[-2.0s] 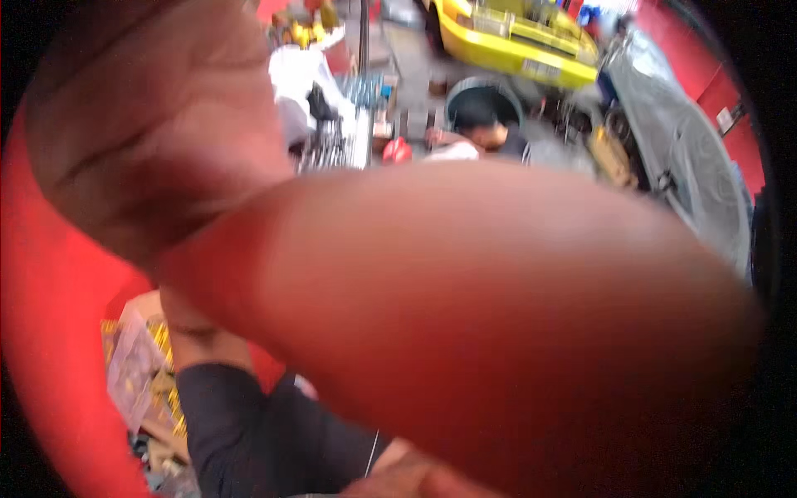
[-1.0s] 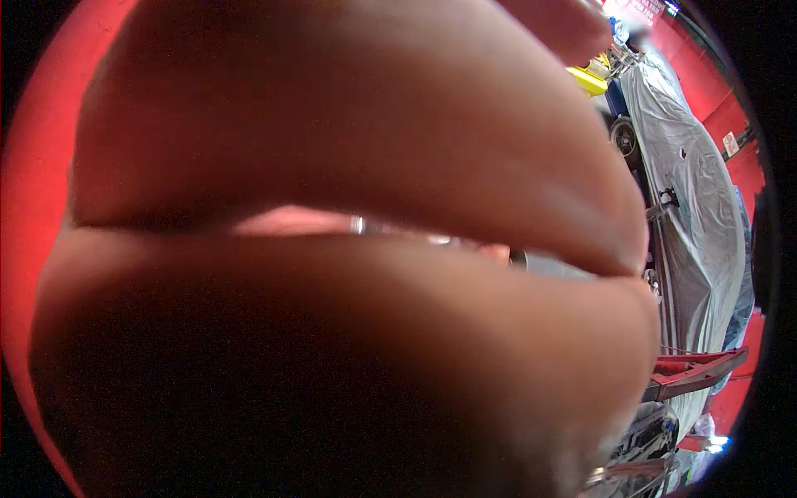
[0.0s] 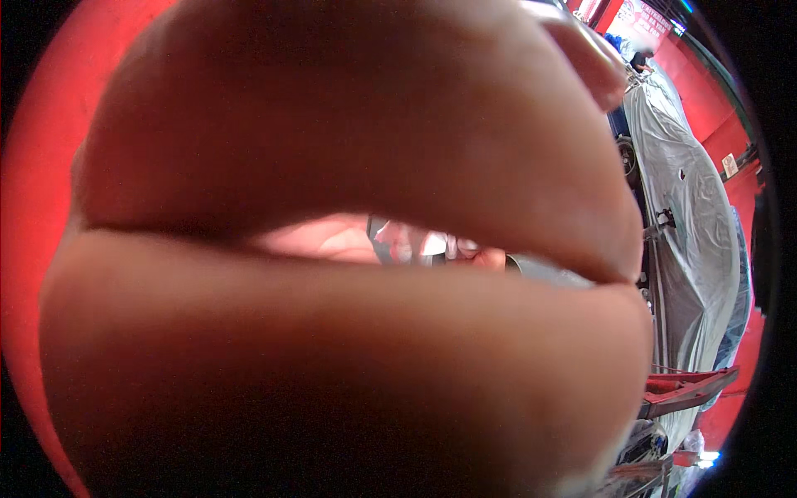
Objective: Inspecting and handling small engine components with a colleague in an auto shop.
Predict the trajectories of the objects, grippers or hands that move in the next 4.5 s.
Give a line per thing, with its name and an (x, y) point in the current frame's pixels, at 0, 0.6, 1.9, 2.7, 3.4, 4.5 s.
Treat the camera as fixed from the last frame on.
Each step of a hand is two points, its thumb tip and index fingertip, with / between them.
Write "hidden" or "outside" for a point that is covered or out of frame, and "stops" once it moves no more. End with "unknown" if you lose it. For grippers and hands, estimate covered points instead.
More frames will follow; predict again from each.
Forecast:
white cloth rag: hidden hidden (419, 235) (457, 236) hidden hidden
left hand: (445, 350)/(455, 249) (478, 455)/(537, 368) (581, 455)/(587, 374) (344, 480)/(349, 401) outside/(511, 460) unknown
right hand: (487, 213)/(471, 192) (480, 219)/(461, 199) (471, 230)/(449, 216) (461, 240)/(441, 222) (453, 242)/(435, 227) (444, 241)/(427, 232)

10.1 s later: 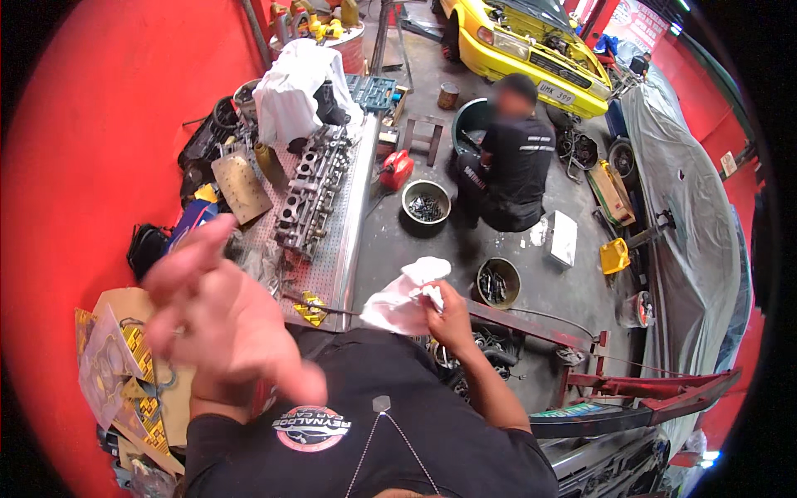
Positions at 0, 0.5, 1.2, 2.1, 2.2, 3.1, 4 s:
white cloth rag: (405, 299) (412, 319) (394, 313) (425, 346) (427, 347) (414, 347) hidden
right hand: (424, 298)/(426, 290) (410, 328)/(418, 316) (396, 324)/(401, 313) (439, 356)/(443, 350) (441, 356)/(445, 350) (424, 362)/(428, 358) (422, 470)/(415, 465)

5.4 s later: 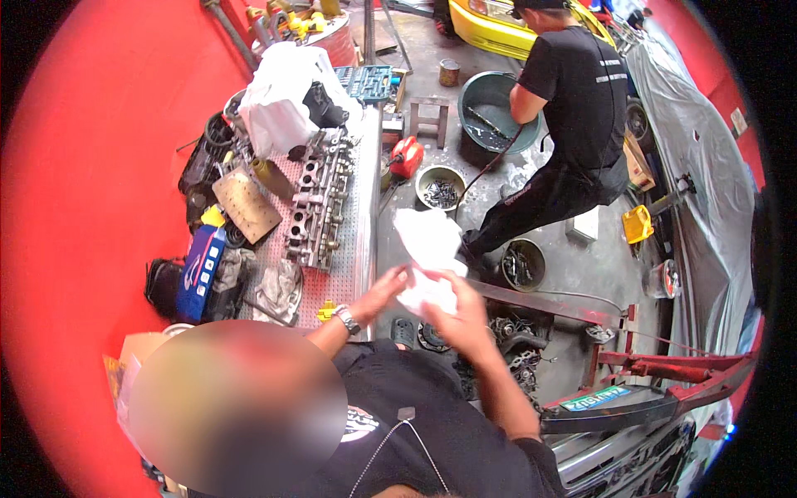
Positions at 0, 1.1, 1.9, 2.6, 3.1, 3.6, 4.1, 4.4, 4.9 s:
white cloth rag: (428, 256) hidden hidden (451, 321) (421, 301) (444, 321) (420, 308) (429, 307) (432, 317)
left hand: (400, 279)/(403, 267) (411, 348)/(417, 329) (376, 344)/(370, 337) (349, 334)/(345, 342) (333, 355)/(333, 357) (337, 345)/(331, 345) stops
right hand: (425, 311)/(429, 280) (453, 372)/(462, 374) (449, 383)/(454, 387) (455, 320)/(461, 322) (426, 294)/(433, 298) (444, 316)/(454, 320) (422, 307)/(432, 310) (428, 307)/(438, 309) (433, 317)/(442, 321)

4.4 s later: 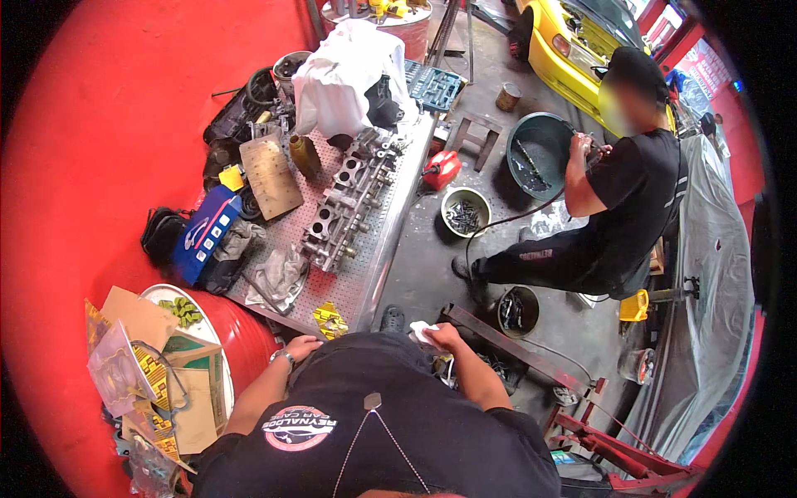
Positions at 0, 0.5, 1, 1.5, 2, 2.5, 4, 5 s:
white cloth rag: (422, 331) (422, 342) (422, 335) (431, 336) (428, 331) (430, 333) (438, 354) hidden
right hand: (422, 331)/(430, 335) (424, 343)/(430, 348) (429, 336)/(435, 340) (435, 331)/(438, 339) (433, 328)/(438, 335) (432, 327)/(437, 333) (436, 349)/(441, 357) (434, 373)/(435, 375)

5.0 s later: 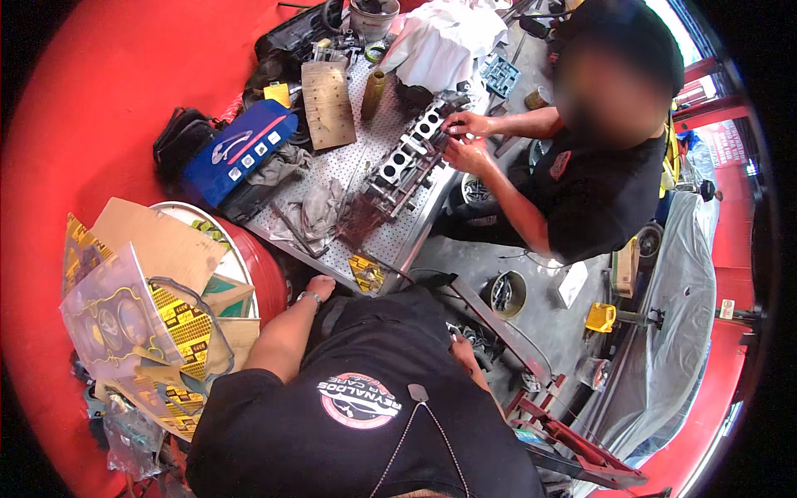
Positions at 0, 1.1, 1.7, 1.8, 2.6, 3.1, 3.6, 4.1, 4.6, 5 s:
left hand: (331, 284)/(330, 282) (326, 332)/(318, 326) (331, 331)/(320, 323) (330, 332)/(319, 324) (325, 334)/(317, 327) (308, 330)/(308, 327) (314, 332)/(309, 326) (320, 330)/(312, 322) (322, 336)/(313, 328) (333, 291)/(327, 285)
right hand: (448, 337)/(446, 340) (447, 300)/(449, 302) (446, 312)/(448, 311) (445, 312)/(446, 310) (443, 303)/(444, 304) (443, 305)/(445, 306) stops

